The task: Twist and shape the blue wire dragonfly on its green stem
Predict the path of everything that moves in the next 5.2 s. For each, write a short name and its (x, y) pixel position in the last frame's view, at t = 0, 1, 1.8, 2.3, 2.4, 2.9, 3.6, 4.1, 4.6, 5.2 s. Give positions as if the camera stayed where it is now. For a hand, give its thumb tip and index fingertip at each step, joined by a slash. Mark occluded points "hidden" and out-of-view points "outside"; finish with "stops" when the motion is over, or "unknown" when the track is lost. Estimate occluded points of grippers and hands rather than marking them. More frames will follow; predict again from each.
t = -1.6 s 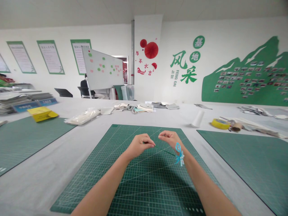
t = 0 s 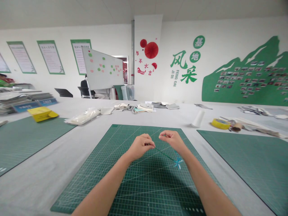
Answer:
blue wire dragonfly on green stem: (177, 162) (163, 133) (173, 158) (174, 139) (171, 135) (163, 130) (170, 146) (179, 162) (170, 135) (165, 138)
left hand: (154, 147)/(156, 149) (144, 137)/(147, 139) (152, 146)/(155, 149) (151, 139)/(152, 140) (149, 137)/(150, 138) (144, 135)/(145, 135) (149, 142)/(151, 144) (154, 147)/(156, 149) (149, 137)/(149, 137) (145, 138)/(148, 139)
right hand: (160, 137)/(160, 139) (148, 145)/(148, 149) (157, 137)/(157, 139) (153, 141)/(155, 143) (152, 142)/(153, 144) (148, 146)/(149, 148) (154, 139)/(152, 141) (159, 137)/(160, 139) (150, 143)/(152, 145) (149, 144)/(149, 147)

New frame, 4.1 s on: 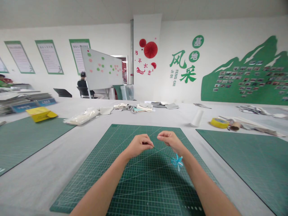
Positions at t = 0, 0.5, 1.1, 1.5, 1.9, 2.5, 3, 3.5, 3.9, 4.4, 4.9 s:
blue wire dragonfly on green stem: (177, 161) (169, 134) (164, 137) (164, 154) (175, 161) (169, 133) (164, 137) (169, 159) (176, 161) (166, 133) (165, 138)
left hand: (153, 146)/(155, 148) (148, 136)/(148, 137) (144, 138)/(147, 138) (149, 142)/(151, 145) (152, 145)/(155, 146) (146, 135)/(147, 135) (145, 137)/(148, 138) (150, 143)/(153, 146) (152, 143)/(153, 144) (144, 134)/(145, 135) (146, 137)/(148, 138)
right hand: (158, 137)/(159, 138) (149, 143)/(151, 144) (148, 143)/(148, 147) (155, 137)/(153, 139) (158, 137)/(159, 138) (148, 144)/(149, 145) (148, 143)/(147, 147) (156, 136)/(155, 138) (157, 138)/(157, 140) (148, 144)/(147, 147) (149, 142)/(147, 146)

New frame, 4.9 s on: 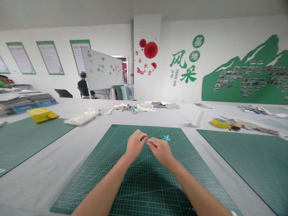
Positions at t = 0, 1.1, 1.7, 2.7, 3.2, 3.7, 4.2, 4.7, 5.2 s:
blue wire dragonfly on green stem: (166, 138) (174, 147) (165, 138) (176, 161) (174, 144) (168, 133) (171, 138) (163, 127) (168, 135)
left hand: (146, 138)/(148, 139) (150, 139)/(150, 139) (145, 136)/(147, 138) (152, 143)/(153, 144) (150, 138)/(151, 138) (147, 136)/(148, 135) (148, 138)/(150, 138) (145, 134)/(146, 133) (147, 136)/(149, 136)
right hand: (149, 142)/(147, 146) (151, 141)/(152, 143) (147, 144)/(146, 147) (158, 138)/(159, 139) (151, 145)/(152, 145) (156, 142)/(152, 133) (148, 142)/(147, 136) (152, 136)/(149, 138) (152, 137)/(149, 137)

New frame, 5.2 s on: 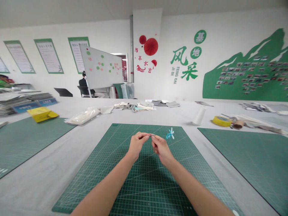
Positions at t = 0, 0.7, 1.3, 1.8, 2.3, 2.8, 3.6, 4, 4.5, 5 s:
blue wire dragonfly on green stem: (170, 134) (174, 136) (176, 133) (166, 126) (170, 137) (171, 161) (167, 130) (170, 137) (173, 162) (167, 128)
left hand: (148, 136)/(150, 135) (150, 137)/(153, 137) (150, 137)/(154, 138) (146, 135)/(149, 134) (147, 137)/(150, 137) (150, 142)/(153, 145) (146, 135)/(148, 135) (147, 138)/(150, 138) (151, 143)/(153, 145) (146, 135)/(148, 135)
right hand: (153, 136)/(150, 137) (155, 135)/(158, 144) (156, 134)/(159, 144) (150, 140)/(147, 143) (154, 139)/(152, 141) (157, 140)/(156, 143) (150, 141)/(148, 143) (154, 139)/(152, 140) (156, 139)/(156, 142) (151, 140)/(149, 143)

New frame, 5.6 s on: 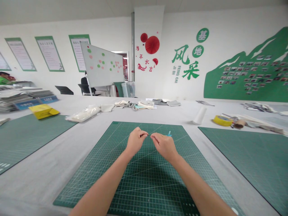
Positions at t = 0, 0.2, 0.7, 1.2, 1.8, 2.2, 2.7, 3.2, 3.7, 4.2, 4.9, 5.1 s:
blue wire dragonfly on green stem: (169, 134) (170, 141) (171, 159) (169, 129) (168, 134) (163, 153) (175, 143) (168, 130) (172, 140) (178, 151) (168, 126) (168, 130)
left hand: (146, 135)/(149, 135) (147, 136)/(150, 136) (151, 141)/(154, 143) (146, 133)/(148, 133) (145, 134)/(148, 135) (149, 138)/(151, 140) (150, 137)/(152, 138) (146, 134)/(148, 134) (149, 137)/(151, 138) (152, 140)/(154, 140) (147, 133)/(148, 133) (146, 134)/(148, 135)

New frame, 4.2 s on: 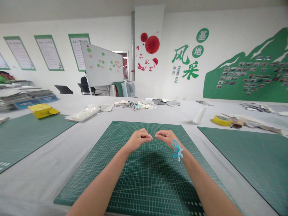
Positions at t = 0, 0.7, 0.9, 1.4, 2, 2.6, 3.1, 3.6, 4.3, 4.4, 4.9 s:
blue wire dragonfly on green stem: (177, 151) (167, 126) (168, 130) (167, 156) (168, 128) (169, 135) (171, 161) (168, 127) (168, 134) (168, 138) (173, 160)
left hand: (152, 139)/(153, 140) (147, 133)/(148, 133) (146, 134)/(148, 134) (150, 140)/(152, 143) (148, 134)/(148, 134) (148, 136)/(150, 138) (152, 141)/(153, 144) (147, 132)/(148, 133) (147, 136)/(150, 137) (149, 137)/(151, 138) (152, 142)/(153, 143)
right hand: (156, 136)/(155, 139) (150, 139)/(149, 142) (151, 138)/(149, 140) (156, 135)/(154, 137) (151, 139)/(150, 142) (152, 138)/(150, 139) (157, 136)/(156, 139) (152, 137)/(151, 140) (152, 137)/(150, 139) (155, 135)/(152, 137) (157, 135)/(156, 138)

